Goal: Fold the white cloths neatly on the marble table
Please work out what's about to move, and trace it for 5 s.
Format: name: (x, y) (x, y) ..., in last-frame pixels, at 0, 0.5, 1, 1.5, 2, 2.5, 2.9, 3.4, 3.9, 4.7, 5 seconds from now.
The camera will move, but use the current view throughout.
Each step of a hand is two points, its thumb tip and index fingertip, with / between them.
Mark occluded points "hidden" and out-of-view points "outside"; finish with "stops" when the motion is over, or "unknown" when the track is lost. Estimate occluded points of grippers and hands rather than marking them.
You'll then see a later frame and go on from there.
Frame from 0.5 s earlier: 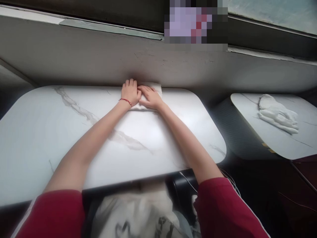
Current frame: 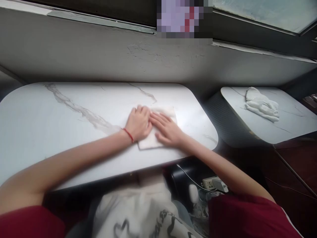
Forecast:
folded white cloth: (158, 129) (176, 114) (179, 90) (176, 91) (176, 101) (194, 134) (189, 137) (185, 121) (176, 98) (171, 98) (170, 123)
left hand: (150, 121)/(147, 112) (172, 109)/(171, 100) (172, 85)/(171, 83) (172, 85)/(171, 81) (182, 92)/(173, 89) (200, 123)/(197, 114) (196, 126)/(193, 118) (186, 112)/(185, 101) (177, 91)/(177, 87) (172, 93)/(172, 87) (173, 117)/(170, 108)
right hand: (155, 131)/(146, 116) (173, 118)/(168, 106) (176, 91)/(171, 85) (178, 88)/(179, 80) (182, 98)/(180, 89) (203, 133)/(202, 117) (197, 132)/(200, 116) (186, 107)/(188, 98) (177, 88)/(179, 87) (174, 91)/(175, 87) (176, 113)/(176, 104)

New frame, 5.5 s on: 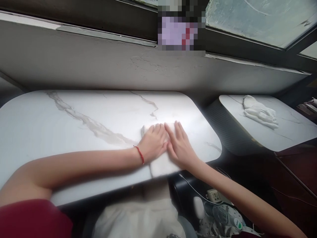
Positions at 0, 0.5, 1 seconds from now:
folded white cloth: (162, 149) (142, 116) (135, 102)
left hand: (167, 141)/(165, 128) (144, 110)/(144, 101) (134, 97)/(135, 91)
right hand: (167, 142)/(164, 123) (148, 110)/(145, 99) (138, 96)/(138, 87)

